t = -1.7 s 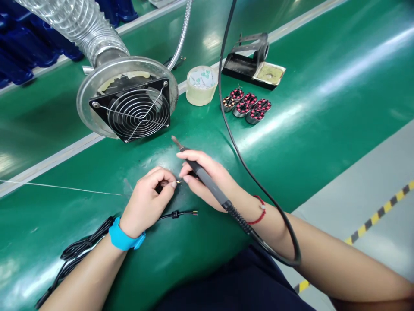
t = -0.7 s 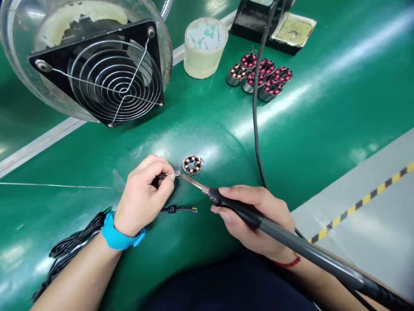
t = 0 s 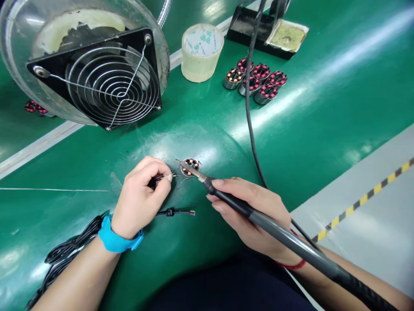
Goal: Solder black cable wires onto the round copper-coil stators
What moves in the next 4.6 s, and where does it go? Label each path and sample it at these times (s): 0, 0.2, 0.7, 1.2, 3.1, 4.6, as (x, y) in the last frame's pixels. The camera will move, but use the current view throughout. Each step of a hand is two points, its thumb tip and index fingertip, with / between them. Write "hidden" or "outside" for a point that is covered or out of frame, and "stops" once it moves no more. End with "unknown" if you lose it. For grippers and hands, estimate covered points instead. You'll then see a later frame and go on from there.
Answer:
soldering iron: (262, 220) (253, 206) (196, 177) (219, 178) hidden (244, 169)
bundled black cable: (78, 243) (76, 242) (72, 244) (53, 275) stops
left hand: (166, 175)/(170, 182) (166, 175)/(170, 182) (164, 175)/(170, 182) (66, 149)/(75, 148) (209, 98)/(203, 128) (31, 155)/(40, 158)
right hand: (215, 201)/(210, 187) (208, 187)/(191, 169) (182, 170)/(163, 161) (193, 165)/(174, 152) unknown

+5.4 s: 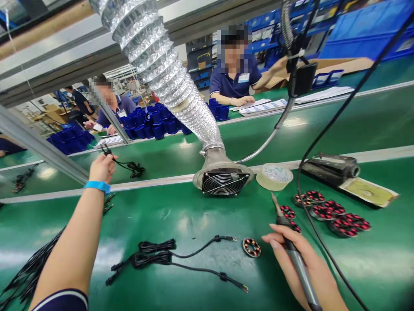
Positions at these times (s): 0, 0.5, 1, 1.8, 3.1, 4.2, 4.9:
soldering iron: (296, 257) hidden hidden (262, 263) (266, 261) (265, 263) outside
bundled black cable: (157, 246) (157, 246) (157, 246) (157, 245) (163, 244) stops
bunch of black cables: (128, 166) (30, 266) outside (174, 303) stops
left hand: (116, 153)/(119, 159) outside outside (229, 242)/(228, 246) (236, 247)/(238, 255) stops

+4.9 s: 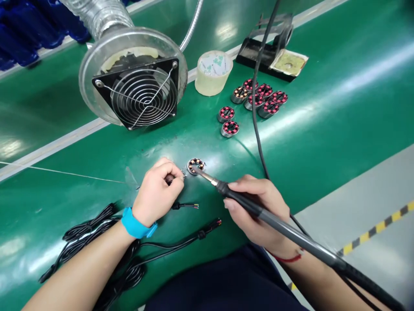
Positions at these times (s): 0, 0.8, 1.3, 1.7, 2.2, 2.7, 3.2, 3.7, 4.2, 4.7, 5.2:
soldering iron: (268, 217) (274, 220) (230, 191) (204, 180) (204, 181) (202, 184) (208, 176) (210, 172) (214, 181) (212, 209) (211, 207)
round stator with copper-colored coils: (196, 166) (196, 166) (191, 166) (190, 167) (190, 168) (192, 168) (194, 167) (200, 165) (146, 136) stops
bundled black cable: (91, 224) (96, 221) (94, 224) (89, 227) (79, 233) (85, 230) (68, 241) (95, 222) (45, 169) stops
left hand: (177, 178)/(180, 185) (178, 177)/(180, 183) (177, 176)/(180, 182) (176, 178)/(178, 175) (173, 171)/(169, 178) (178, 170)/(179, 178) (154, 153)/(162, 161) (83, 227)/(86, 213) (81, 183)/(86, 176) (131, 138)/(164, 145) (68, 120)/(144, 125)
right hand: (226, 198)/(229, 191) (223, 200)/(228, 193) (201, 175)/(187, 162) (192, 172)/(177, 159) (195, 176)/(179, 156) (189, 173)/(175, 159) (194, 173)/(181, 153) (196, 171)/(190, 149) (190, 177)/(185, 155) (187, 198)/(178, 180) (176, 201)/(180, 171)

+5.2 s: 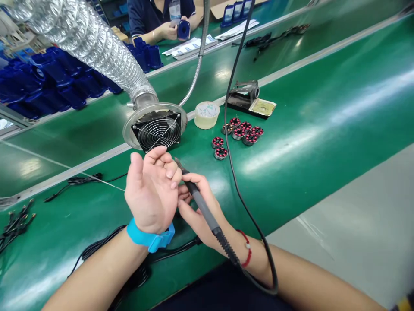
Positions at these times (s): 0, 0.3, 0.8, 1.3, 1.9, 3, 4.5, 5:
soldering iron: (202, 205) (219, 194) (231, 168) (196, 196) (197, 198) (198, 197) (214, 191) (205, 202)
round stator with red coils: (221, 153) (221, 153) (218, 156) (182, 190) (185, 190) (186, 188) (184, 184) (184, 184)
bundled black cable: (179, 214) (179, 214) (179, 214) (179, 214) (179, 214) (179, 214) (103, 239) (102, 234)
left hand: (132, 149)/(164, 151) (192, 184)/(187, 179) (181, 193)/(180, 195) (178, 189)/(170, 201) (181, 191)/(171, 201) (169, 189)/(173, 194) (181, 203)/(179, 208) (180, 201)/(173, 204)
right hand: (179, 201)/(182, 179) (193, 191)/(198, 172) (223, 163)/(214, 154) (194, 192)/(176, 182) (187, 196)/(179, 184) (187, 195)/(180, 181) (200, 187)/(191, 173) (186, 200)/(184, 182)

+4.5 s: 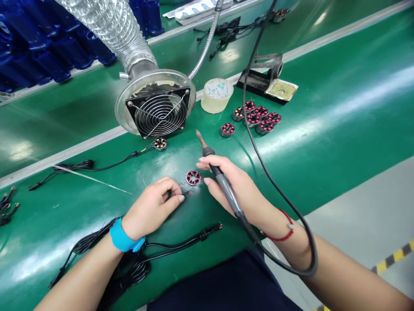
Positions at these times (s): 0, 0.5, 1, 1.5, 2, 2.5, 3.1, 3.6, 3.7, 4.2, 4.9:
soldering iron: (226, 187) (216, 200) (220, 194) (221, 204) (246, 204) (258, 206) (247, 198) (202, 182) (202, 180) (206, 185) (211, 184)
round stator with red coils: (193, 178) (193, 178) (193, 178) (193, 178) (193, 178) (193, 178) (193, 178) (186, 179) (184, 179) hidden hidden
bundled black cable: (94, 238) (91, 235) (93, 235) (90, 236) (100, 232) (106, 229) (106, 228) (103, 233) (102, 232) (99, 235) (99, 235)
left hand: (184, 198)/(181, 203) (184, 197)/(175, 199) (182, 190)/(177, 208) (188, 197)/(186, 207) (178, 181)/(178, 187) (178, 179)/(179, 185) (178, 178)/(179, 185) (178, 178)/(179, 184) (177, 178)/(178, 182) (176, 178)/(174, 183) (181, 183)/(182, 188)
right hand: (208, 181)/(198, 164) (191, 196)/(190, 175) (190, 193)/(194, 171) (191, 197)/(192, 178) (215, 194)/(212, 185) (219, 198)/(220, 188) (213, 190)/(211, 174) (189, 176)/(177, 163) (190, 175)/(179, 162) (189, 182)/(179, 166) (190, 179)/(182, 164)

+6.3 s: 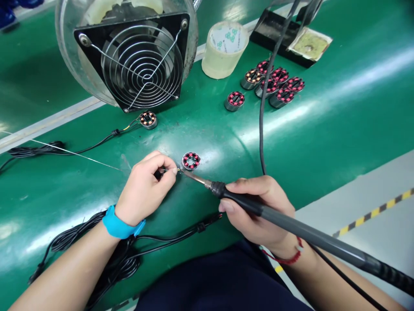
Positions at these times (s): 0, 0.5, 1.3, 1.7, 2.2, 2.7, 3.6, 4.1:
soldering iron: (278, 219) (256, 196) (207, 180) (214, 180) (210, 176) (206, 173) (281, 203) (281, 199)
bundled black cable: (78, 232) (74, 235) (65, 241) (63, 243) (68, 240) (68, 240) (82, 231) (83, 229)
right hand: (221, 200)/(229, 191) (207, 174)/(194, 155) (186, 169)/(172, 156) (186, 169)/(174, 155) (197, 169)/(174, 155) (184, 161)/(170, 150) (220, 189)/(227, 180) (222, 183)/(227, 169)

